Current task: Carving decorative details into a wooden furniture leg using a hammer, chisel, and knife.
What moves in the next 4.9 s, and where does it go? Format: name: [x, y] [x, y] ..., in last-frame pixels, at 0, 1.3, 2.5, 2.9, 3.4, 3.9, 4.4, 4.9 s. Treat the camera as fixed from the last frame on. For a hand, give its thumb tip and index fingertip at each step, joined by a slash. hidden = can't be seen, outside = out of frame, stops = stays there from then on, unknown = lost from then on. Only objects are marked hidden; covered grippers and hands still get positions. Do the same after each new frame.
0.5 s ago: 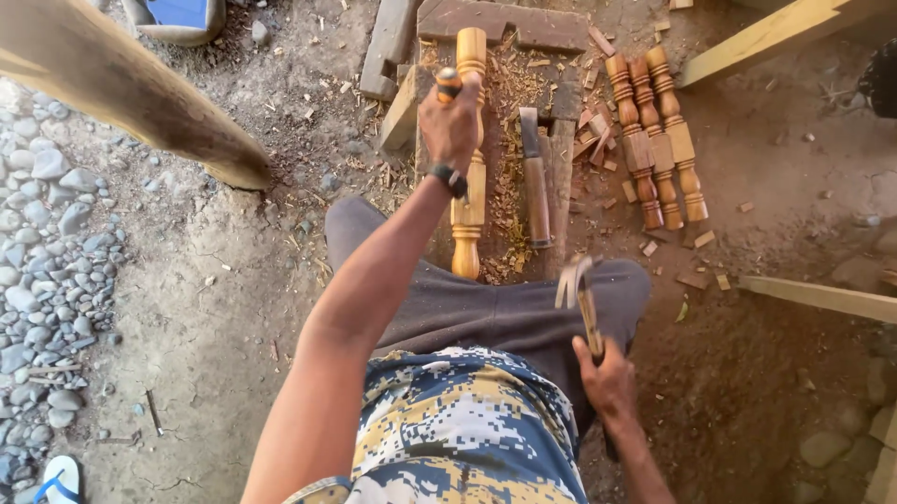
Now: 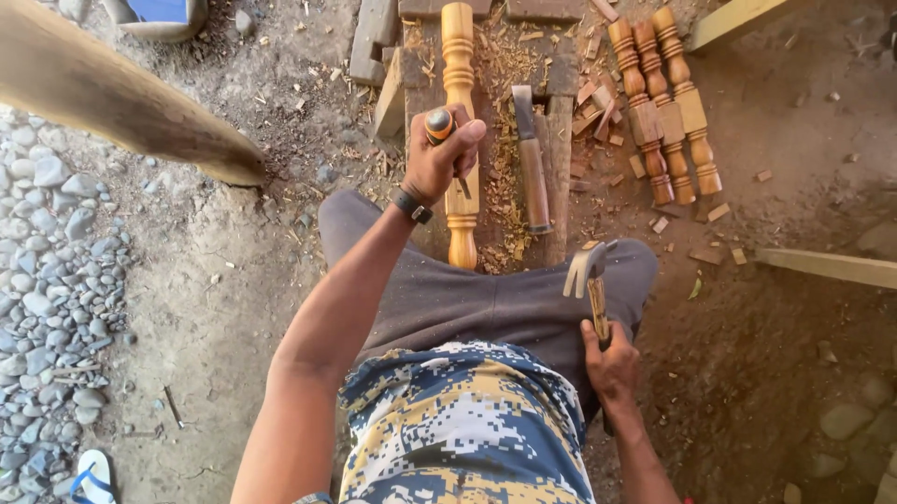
chisel with orange and black handle: [443, 134] [477, 174] [498, 154] [481, 160] [447, 133] [463, 143] [489, 151] [490, 163]
claw hammer with wooden handle: [597, 300] [850, 220] [588, 284] [577, 308] [576, 301] [576, 301] [588, 272] [860, 266]
left hand: [481, 122]/[467, 149] [508, 177]/[490, 186] [525, 146]/[509, 163] [511, 170]/[498, 177] [490, 125]/[471, 147] [500, 144]/[483, 159] [523, 154]/[505, 166] [515, 171]/[500, 179]
right hand: [583, 322]/[595, 335] [745, 224]/[783, 227] [582, 323]/[598, 335] [572, 339]/[583, 349] [566, 332]/[583, 343] [568, 332]/[584, 344] [570, 317]/[589, 316] outside/[878, 284]

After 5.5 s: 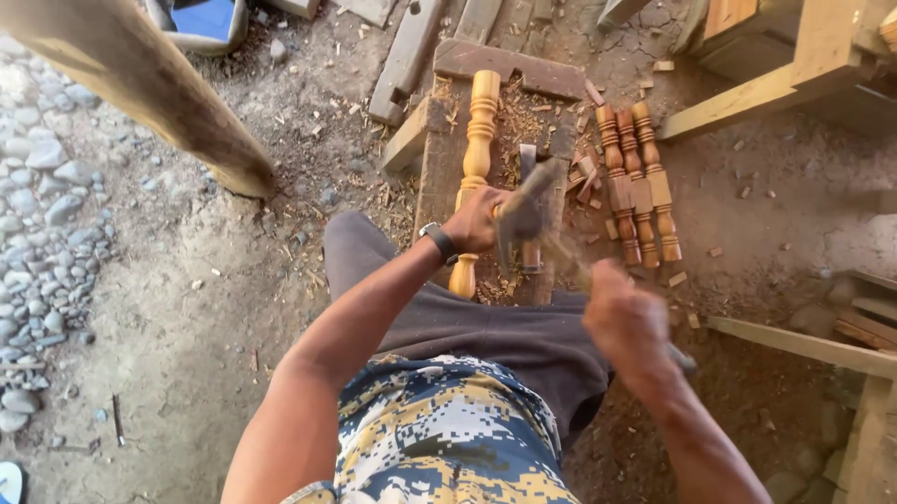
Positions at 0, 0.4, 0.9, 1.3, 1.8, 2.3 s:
chisel with orange and black handle: [500, 213] [502, 219] [487, 127] [468, 217] [492, 188] [496, 189]
claw hammer with wooden handle: [577, 263] [589, 314] [589, 347] [587, 339] stops
left hand: [525, 229]/[514, 228] [518, 205]/[508, 227] [518, 123]/[508, 132] [474, 246]/[461, 218] [530, 200]/[508, 211] [535, 195]/[514, 209]
right hand: [607, 290]/[605, 279] [576, 349]/[589, 358] [571, 368]/[577, 379] [569, 362]/[576, 373] stops

